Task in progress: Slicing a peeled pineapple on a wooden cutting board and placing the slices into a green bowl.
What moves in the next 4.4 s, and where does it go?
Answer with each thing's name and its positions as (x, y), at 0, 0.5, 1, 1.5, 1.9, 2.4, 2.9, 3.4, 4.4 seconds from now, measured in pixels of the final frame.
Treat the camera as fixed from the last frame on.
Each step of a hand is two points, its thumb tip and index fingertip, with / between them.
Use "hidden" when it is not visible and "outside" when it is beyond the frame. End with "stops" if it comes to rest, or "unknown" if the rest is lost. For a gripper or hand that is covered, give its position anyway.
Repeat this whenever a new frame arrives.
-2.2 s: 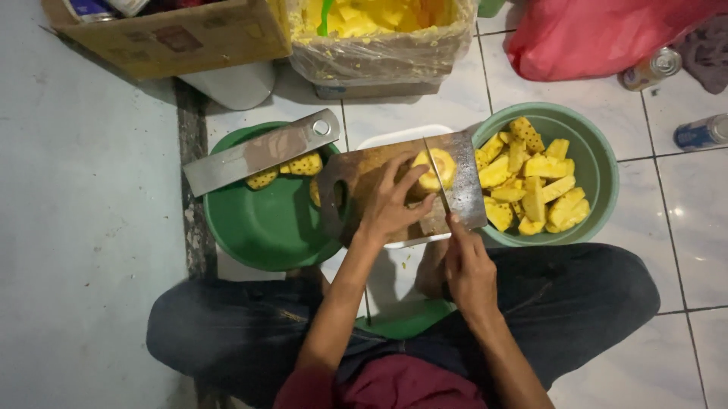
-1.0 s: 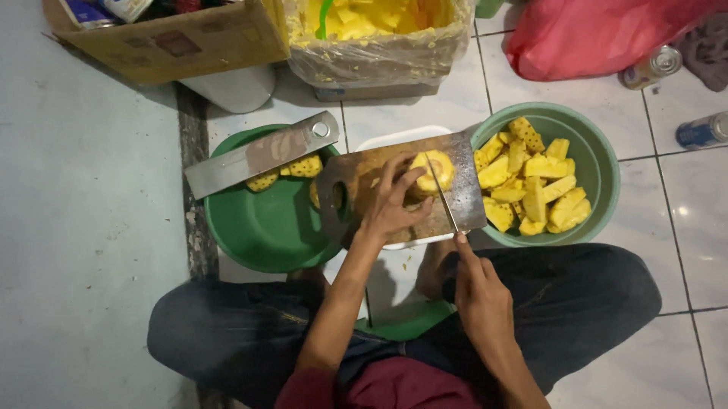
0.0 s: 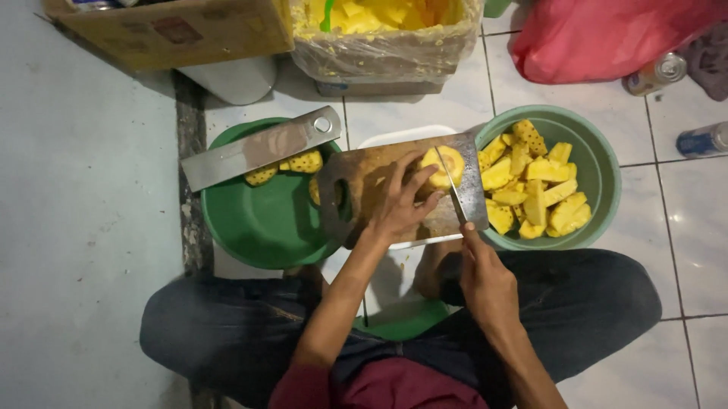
pink-handled kitchen knife: (457, 200) (453, 205) (452, 204) (461, 211) (475, 213) (478, 212) (459, 208) (449, 186) (455, 195)
left hand: (441, 192)/(438, 168) (444, 191)/(432, 160) (444, 192)/(431, 162) (445, 200)/(439, 171) (449, 204)/(447, 174) (442, 194)/(435, 168) (446, 194)/(437, 169) (445, 192)/(436, 171) (451, 195)/(442, 174)
right hand: (468, 254)/(465, 224) (463, 255)/(464, 225) (460, 255)/(458, 228) (469, 276)/(475, 236) (498, 279)/(492, 235) (485, 271)/(488, 235) (469, 272)/(471, 235) (461, 246)/(454, 207) (471, 259)/(463, 213)

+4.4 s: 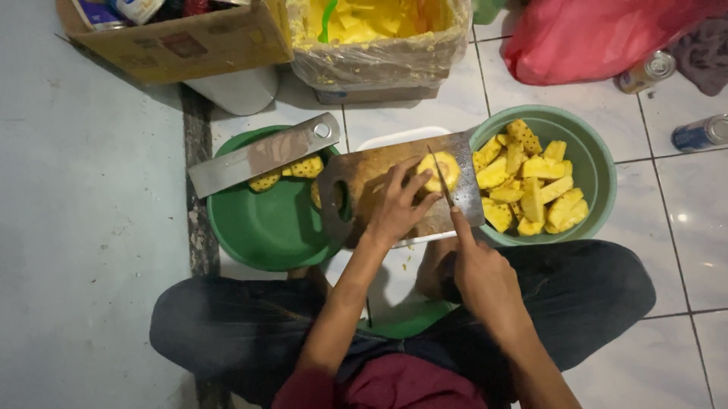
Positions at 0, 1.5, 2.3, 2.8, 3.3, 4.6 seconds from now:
pink-handled kitchen knife: (447, 192) (486, 160) (461, 214) (455, 205) (444, 188) (449, 172)
right hand: (465, 254)/(455, 210) (531, 231)/(518, 173) (479, 275)/(477, 234) (472, 270)/(471, 222) (461, 250)/(454, 206) (462, 176)/(479, 160)

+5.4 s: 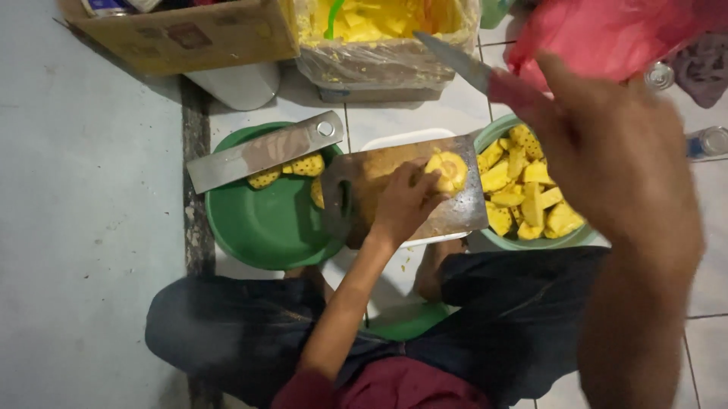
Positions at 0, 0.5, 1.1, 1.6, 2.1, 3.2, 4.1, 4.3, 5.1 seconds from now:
pink-handled kitchen knife: (483, 77) (506, 208) (537, 221) (497, 237) (475, 247) (475, 247) (462, 220) (464, 224) (454, 205)
left hand: (445, 198)/(438, 174) (433, 159)/(434, 152) (452, 152)/(456, 143) (422, 160)/(427, 158) (424, 157)/(427, 155) (540, 166)/(532, 157) (439, 199)/(430, 174) (441, 201)/(433, 174) (442, 202)/(439, 176)
right hand: (514, 91)/(544, 91) (532, 258)/(533, 227) (555, 267)/(553, 243) (522, 282)/(515, 255) (484, 291)/(481, 258) (477, 291)/(480, 256) (477, 278)/(480, 243) (483, 285)/(484, 247) (469, 263)/(461, 218)

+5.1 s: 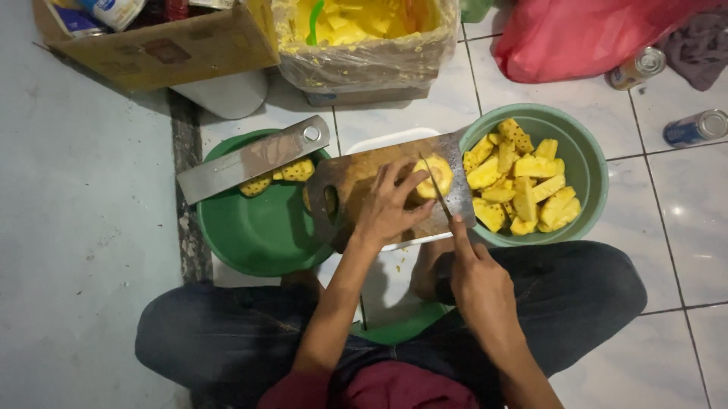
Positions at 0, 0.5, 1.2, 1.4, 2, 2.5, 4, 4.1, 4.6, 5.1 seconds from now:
pink-handled kitchen knife: (445, 203) (453, 213) (450, 208) (446, 205) (445, 198) (443, 202) (441, 204) (439, 202) (484, 173) (444, 223)
left hand: (434, 201)/(428, 176) (417, 176)/(420, 163) (407, 163)/(406, 160) (401, 147)/(402, 146) (578, 162)/(584, 154) (415, 181)/(410, 160) (424, 207)/(422, 184) (425, 206)/(424, 183) (416, 202)/(413, 178) (418, 202)/(420, 178)
right hand: (463, 260)/(452, 216) (471, 256)/(467, 227) (474, 245)/(466, 218) (467, 247)/(460, 214) (467, 250)/(466, 247) (461, 258)/(457, 211) (470, 259)/(454, 206) (473, 254)/(456, 205) (508, 249)/(503, 192) (457, 288)/(456, 250)

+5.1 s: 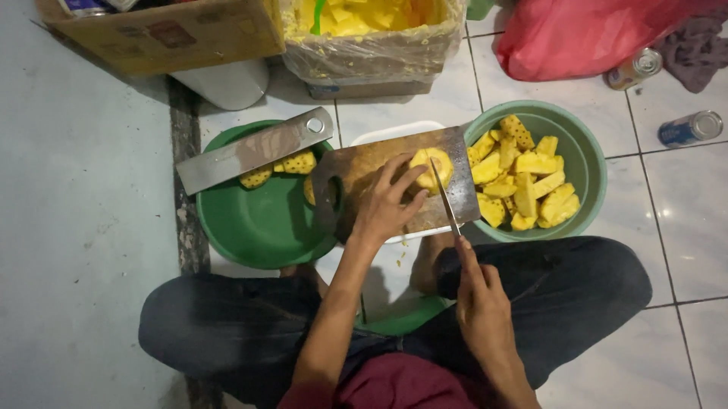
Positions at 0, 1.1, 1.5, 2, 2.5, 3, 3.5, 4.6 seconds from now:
pink-handled kitchen knife: (450, 215) (438, 206) (442, 205) (435, 203) (446, 201) (442, 202) stops
right hand: (463, 280)/(462, 242) (438, 264)/(445, 222) (448, 233)/(456, 247) (438, 235)/(439, 230) (458, 249)/(461, 221) (448, 252)/(451, 215) (453, 255)/(460, 218) (442, 243)/(448, 216)

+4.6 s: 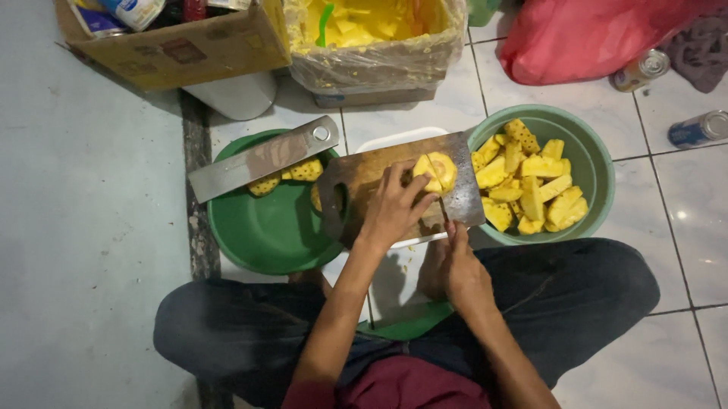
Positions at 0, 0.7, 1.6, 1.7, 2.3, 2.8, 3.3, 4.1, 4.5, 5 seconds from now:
right hand: (446, 247)/(452, 221) (465, 260)/(466, 215) (476, 269)/(465, 220) (466, 276)/(465, 222) (472, 270)/(466, 220) (451, 274)/(463, 223) (462, 265)/(466, 220) (473, 262)/(476, 216) (451, 265)/(456, 225) (456, 266)/(461, 236)

